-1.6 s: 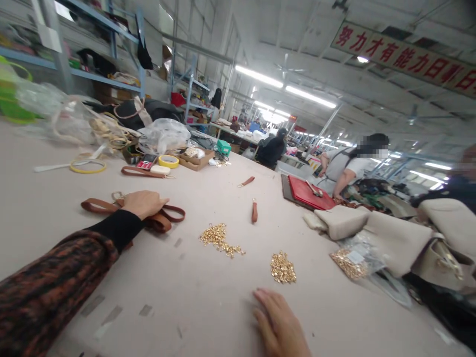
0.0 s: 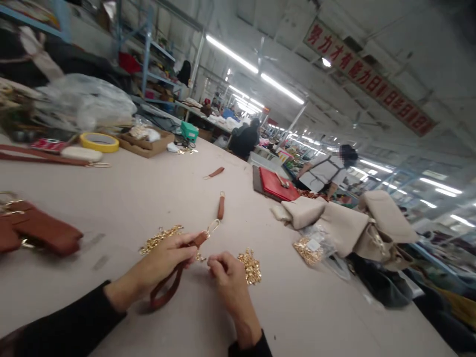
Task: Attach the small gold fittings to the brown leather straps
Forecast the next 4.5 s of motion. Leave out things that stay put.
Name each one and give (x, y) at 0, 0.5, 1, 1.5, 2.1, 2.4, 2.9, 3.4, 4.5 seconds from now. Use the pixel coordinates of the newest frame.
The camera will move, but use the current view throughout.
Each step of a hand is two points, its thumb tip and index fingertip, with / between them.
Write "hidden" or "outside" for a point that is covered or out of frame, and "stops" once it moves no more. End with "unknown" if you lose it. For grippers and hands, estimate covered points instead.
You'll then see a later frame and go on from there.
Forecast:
brown leather strap with gold clasp: (177, 270) (174, 278) (192, 264) (175, 289) (170, 301) (166, 304) (171, 306) (171, 306) (184, 299)
left hand: (199, 251)/(207, 242) (203, 267)/(210, 268) (203, 264)/(206, 273) (204, 262)/(211, 250) (206, 273)/(210, 269) (208, 267)/(200, 277) (212, 276)/(203, 282) (210, 277)/(207, 280) (211, 276)/(217, 281)
right hand: (211, 260)/(206, 264) (205, 262)/(205, 261) (205, 265)/(208, 264) (223, 257)/(229, 250) (245, 287)/(237, 279) (244, 282)/(235, 276) (248, 287)/(242, 275) (246, 282)/(237, 277) (219, 281)/(215, 283)

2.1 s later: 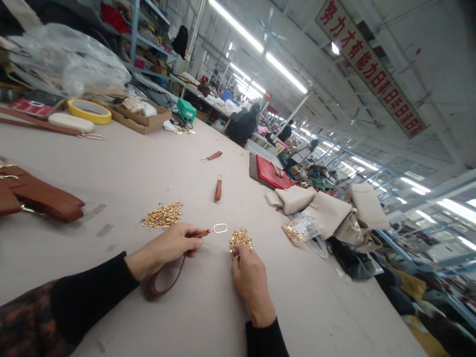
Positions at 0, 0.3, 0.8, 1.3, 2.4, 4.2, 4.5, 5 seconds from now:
brown leather strap with gold clasp: (176, 264) (172, 265) (177, 267) (176, 268) (188, 263) hidden outside hidden
left hand: (208, 243)/(210, 241) (210, 238)/(202, 246) (214, 245)/(204, 250) (211, 246)/(208, 249) (212, 246)/(217, 250) (145, 199)/(145, 194) unknown
right hand: (240, 259)/(233, 252) (239, 254)/(231, 249) (242, 258)/(238, 248) (241, 255)/(233, 250) (219, 250)/(215, 252) unknown

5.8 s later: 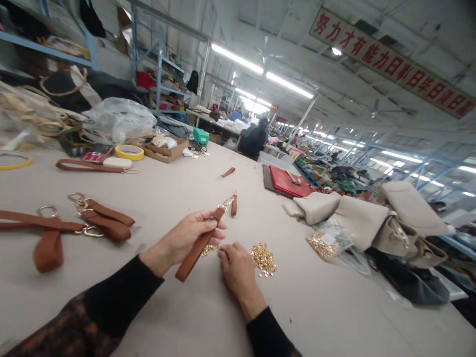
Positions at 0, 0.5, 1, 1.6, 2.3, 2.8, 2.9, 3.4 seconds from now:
brown leather strap with gold clasp: (199, 245) (191, 254) (195, 267) (206, 259) (197, 272) (201, 281) (200, 285) (206, 278)
left hand: (219, 223)/(223, 216) (217, 232)/(220, 228) (221, 249)/(229, 245) (224, 252)/(232, 256) (225, 245)/(229, 240) (231, 262)/(228, 265) (232, 261)/(230, 266) (229, 261)/(233, 265)
right hand: (224, 251)/(221, 252) (216, 251)/(212, 255) (225, 246)/(224, 245) (224, 250)/(226, 252) (257, 263)/(256, 255) (264, 274)/(260, 273) (257, 271)/(256, 271) (236, 263)/(234, 264)

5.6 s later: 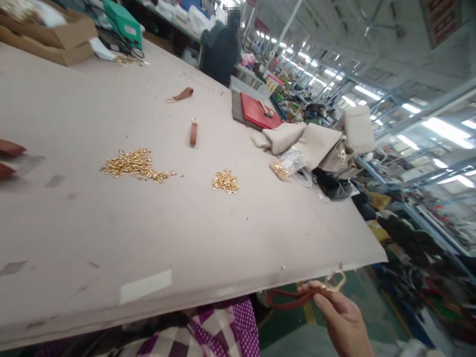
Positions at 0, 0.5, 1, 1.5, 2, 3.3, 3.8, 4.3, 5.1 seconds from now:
brown leather strap with gold clasp: hidden hidden outside (118, 177) (123, 191) (151, 184) (128, 196) (132, 204) (130, 194)

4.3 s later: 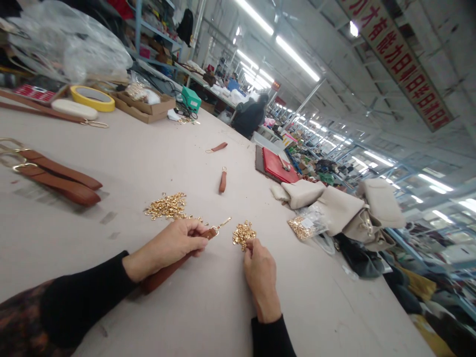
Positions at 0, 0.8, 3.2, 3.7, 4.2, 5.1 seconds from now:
brown leather strap with gold clasp: (176, 264) (186, 257) hidden hidden hidden hidden
brown leather strap with gold clasp: outside outside hidden hidden (74, 205) (191, 250)
right hand: (252, 252)/(247, 245) (221, 246)/(215, 248) unknown

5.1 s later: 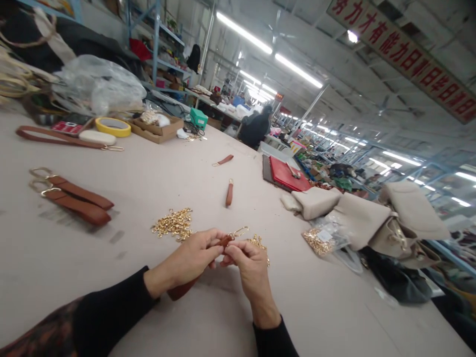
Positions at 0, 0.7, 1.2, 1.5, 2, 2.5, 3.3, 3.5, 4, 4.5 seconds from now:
brown leather strap with gold clasp: (197, 268) (202, 260) (198, 264) (193, 267) (194, 268) (199, 259) (209, 256) stops
left hand: (231, 248)/(232, 247) (224, 249)/(227, 255) (223, 245)/(232, 239) (221, 237)/(226, 243) (225, 246)/(224, 248) (225, 244)/(226, 248) (223, 251)/(228, 255) (224, 253)/(230, 256) (232, 258)/(230, 261) (223, 255)/(224, 261)
right hand: (227, 246)/(225, 248) (226, 250)/(226, 252) (247, 247)/(252, 240) (249, 260)/(243, 252) (244, 258)/(237, 260) (244, 258)/(238, 260) (233, 254)/(234, 255) (234, 255)/(235, 256) (235, 251)/(246, 242) (224, 258)/(215, 252)

